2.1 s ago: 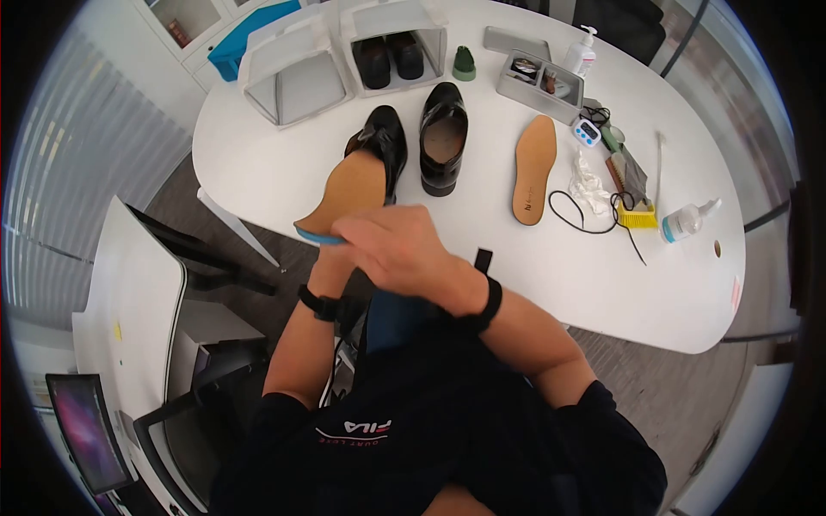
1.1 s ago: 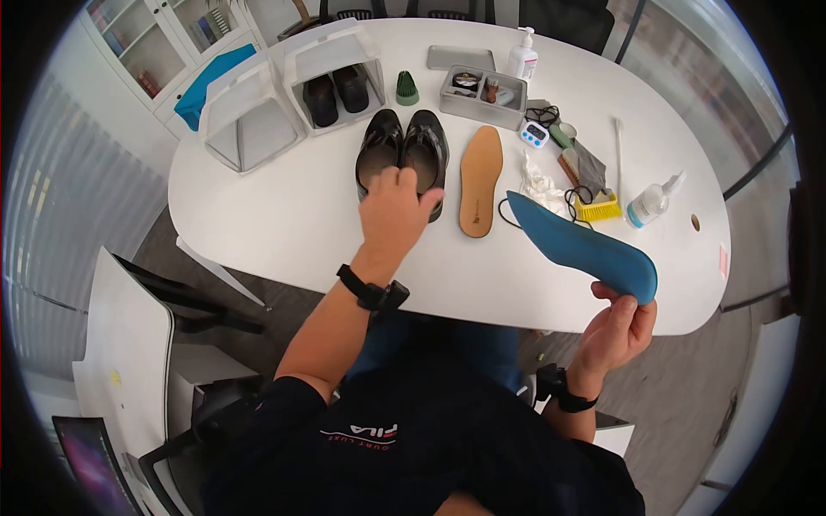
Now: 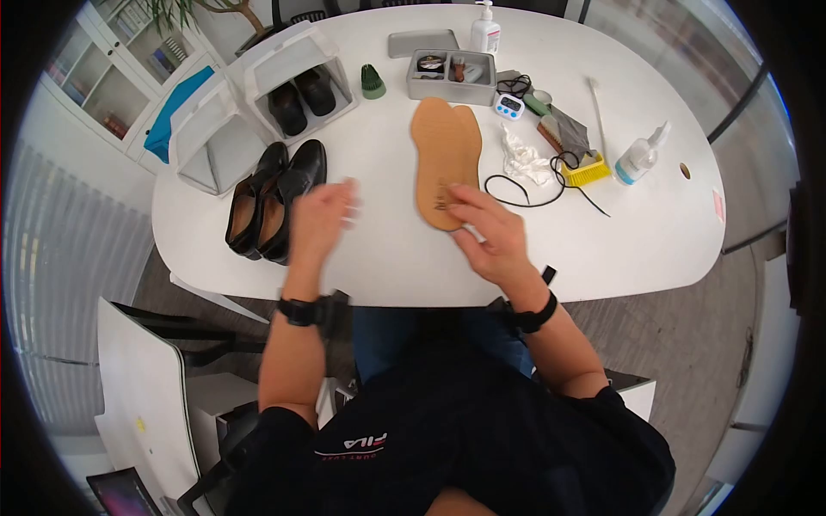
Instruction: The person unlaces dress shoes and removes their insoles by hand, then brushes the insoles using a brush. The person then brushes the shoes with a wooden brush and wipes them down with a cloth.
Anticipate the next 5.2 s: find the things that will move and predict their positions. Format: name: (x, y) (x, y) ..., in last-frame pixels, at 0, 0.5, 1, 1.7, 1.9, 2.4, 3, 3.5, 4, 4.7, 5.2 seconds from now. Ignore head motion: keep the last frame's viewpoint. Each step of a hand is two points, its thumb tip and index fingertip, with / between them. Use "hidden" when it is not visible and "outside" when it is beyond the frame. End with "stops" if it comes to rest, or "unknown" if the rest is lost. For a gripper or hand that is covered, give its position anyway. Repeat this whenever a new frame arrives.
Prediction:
tan insole with blue underside: (439, 163) (396, 189) (396, 188) (396, 193) (398, 195) (411, 255) (408, 260) (416, 229) (425, 231) (423, 235) (439, 216)
yellow scrub brush: (586, 170) (586, 170) (580, 174) (599, 200) (608, 186) (385, 237) (356, 248) (379, 195) (397, 193) (383, 218) (363, 242)
left hand: (348, 181)/(354, 195) (388, 213)/(390, 206) (386, 214)/(386, 208) (386, 217)/(387, 210) (385, 221)/(388, 212) (384, 281)/(386, 277) (389, 281)/(385, 280) (382, 246)/(374, 235) (386, 257)/(384, 257) stops
right hand: (455, 227)/(457, 209) (559, 171)/(558, 167) (592, 185)/(590, 180) (597, 208)/(617, 188) (612, 199)/(623, 191) (422, 240)/(429, 228) (415, 244)/(417, 238) (438, 192)/(445, 180) (448, 196)/(457, 184) (440, 216)/(443, 211) (409, 244)/(415, 236)

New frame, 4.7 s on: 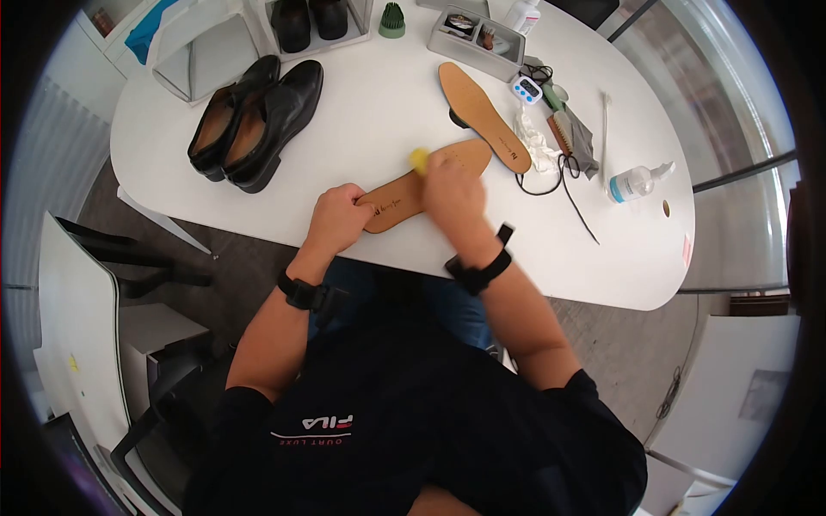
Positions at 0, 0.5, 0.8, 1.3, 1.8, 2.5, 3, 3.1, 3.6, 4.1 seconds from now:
tan insole with blue underside: (413, 191) (436, 176) (424, 187) (421, 191) (417, 200) (443, 176) (449, 175) (427, 194) (434, 187) (435, 189)
yellow scrub brush: (421, 161) (383, 184) (469, 140) (497, 203) (462, 194) (394, 187) (399, 186) (451, 168) (490, 143) (487, 134)
left hand: (368, 207)/(365, 204) (369, 205)/(364, 204) (369, 203)/(364, 204) (407, 204)/(406, 182) (402, 225)/(382, 202) (408, 227)/(392, 208) (410, 225)/(390, 208) (410, 228)/(390, 210) (406, 226)/(395, 201) (407, 223)/(410, 205)
right hand: (436, 176)/(441, 171) (399, 197)/(407, 190) (460, 159)/(478, 154) (504, 191)/(498, 191) (462, 199)/(473, 194) (419, 198)/(427, 188) (407, 205)/(418, 192) (450, 175)/(465, 165) (485, 162)/(502, 156) (477, 158)/(488, 151)

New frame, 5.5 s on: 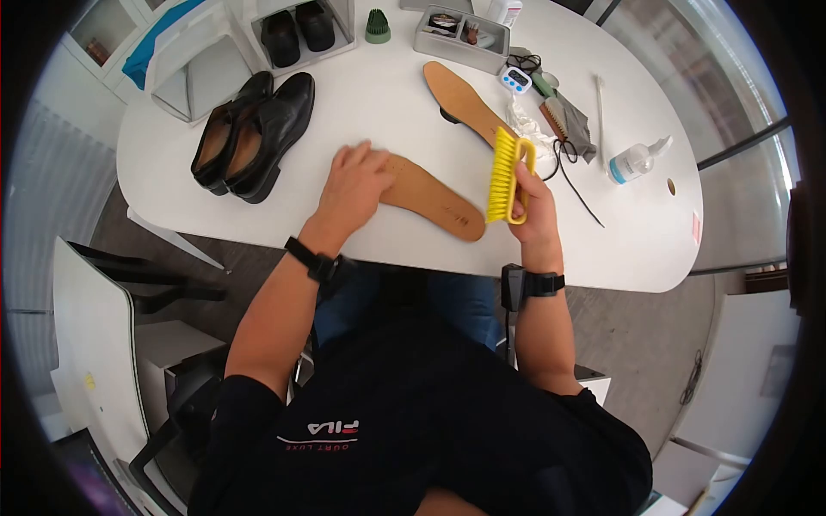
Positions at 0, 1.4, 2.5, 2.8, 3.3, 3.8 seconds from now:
tan insole with blue underside: (418, 192) (385, 183) (404, 189) (399, 194) (365, 132) (391, 162)
yellow scrub brush: (510, 177) (445, 136) (400, 230) (378, 299) (462, 190) (380, 178)
left hand: (382, 187)/(391, 180) (369, 212)/(377, 202) (369, 216)/(376, 211) (368, 215)/(373, 211) (360, 190)/(359, 182) (373, 222)/(353, 212)
right hand: (518, 164)/(502, 165) (444, 135)/(451, 125) (405, 244)/(410, 235) (395, 316)/(391, 292) (459, 193)/(459, 183) (391, 193)/(391, 173)

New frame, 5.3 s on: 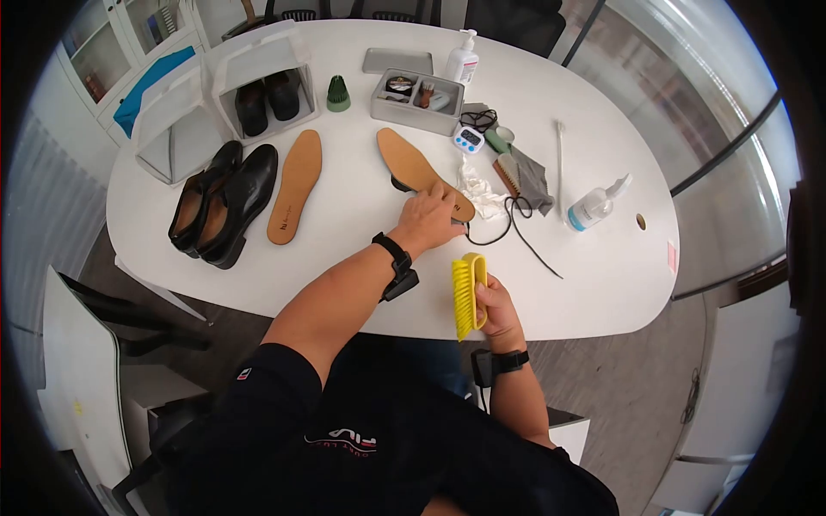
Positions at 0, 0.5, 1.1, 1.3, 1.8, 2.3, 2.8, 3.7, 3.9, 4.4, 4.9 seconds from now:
tan insole with blue underside: (419, 172) (379, 239) (307, 269) (309, 271) (341, 265) (365, 263) (360, 264) (352, 267) (361, 261) (355, 263) (374, 267)
yellow scrub brush: (469, 293) (480, 287) (343, 264) (350, 263) (446, 204) (435, 199) (389, 212) (373, 246) (426, 197) (369, 231) (405, 237)
left hand: (460, 221)/(454, 196) (362, 270)/(373, 262) (267, 264)/(294, 272) (297, 269)/(299, 276) (304, 283)/(301, 277) (321, 280)/(318, 279) (321, 279)/(320, 276) (321, 280)/(320, 281) (319, 279)/(318, 280) (320, 278)/(319, 281) (345, 281)/(331, 283)
right hand: (480, 283)/(460, 276) (487, 275)/(470, 265) (340, 271)/(346, 252) (346, 269)/(355, 251) (436, 221)/(456, 218) (431, 214)/(448, 208) (390, 236)/(406, 225) (388, 242)/(401, 227) (418, 222)/(434, 211) (381, 241)/(387, 230) (403, 250)/(416, 237)

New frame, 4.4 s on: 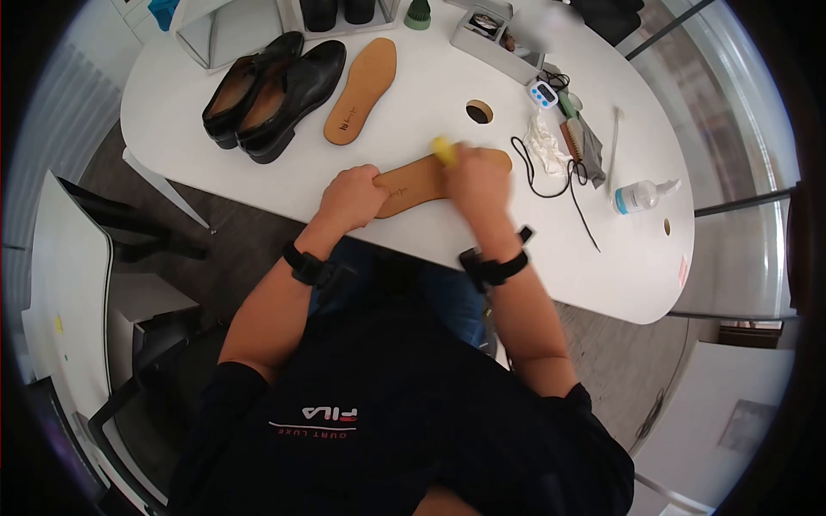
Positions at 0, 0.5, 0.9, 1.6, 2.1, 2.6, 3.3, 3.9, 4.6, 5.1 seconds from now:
tan insole with blue underside: (426, 181) (447, 189) (451, 187) (462, 193) (460, 194) (455, 196) (383, 157) (329, 106) (280, 129) (321, 100)
yellow scrub brush: (444, 151) (484, 166) (466, 218) (535, 164) (487, 159) (473, 172) (526, 178) (384, 148) (434, 105) (334, 286)
left hand: (381, 189)/(375, 192) (412, 197)/(391, 197) (447, 185)/(458, 157) (436, 212)/(426, 180) (437, 212)/(427, 177) (436, 212)/(428, 180) (343, 149)/(341, 144) (245, 111)/(259, 103) (196, 128)/(211, 111) (230, 105)/(243, 94)
right hand: (455, 165)/(463, 154) (484, 178)/(495, 169) (476, 235)/(486, 223) (529, 177)/(545, 174) (486, 176)/(502, 171) (477, 184)/(493, 179) (528, 192)/(540, 190) (407, 164)/(404, 155) (439, 123)/(450, 114) (362, 293)/(355, 276)

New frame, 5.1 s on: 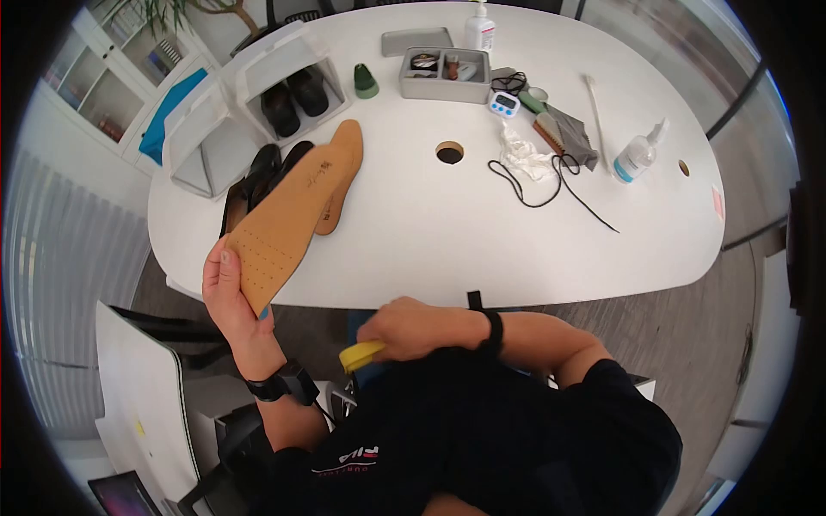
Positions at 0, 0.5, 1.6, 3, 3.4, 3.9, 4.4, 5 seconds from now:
tan insole with blue underside: (343, 174) (343, 174) (343, 174) (372, 182) (365, 171) (410, 150) (386, 157) (340, 152)
tan insole with blue underside: (284, 223) (421, 272) (386, 210) (408, 163) (420, 156) (382, 146) (362, 154) (354, 174)
yellow scrub brush: (363, 355) (541, 197) stops
left hand: (222, 250)/(231, 235) (362, 250)/(362, 230) (400, 223)/(402, 204) (379, 208)/(363, 197) (367, 191)/(369, 189) (409, 184)/(404, 175) (382, 183)/(366, 169) (357, 195)/(338, 174)
right hand: (384, 356)/(375, 343) (484, 197)/(491, 177) (441, 263)/(430, 245) (423, 176)/(424, 175) (431, 172)/(430, 169) (428, 175)/(423, 173) (435, 164)/(426, 172) (429, 171)/(425, 179)

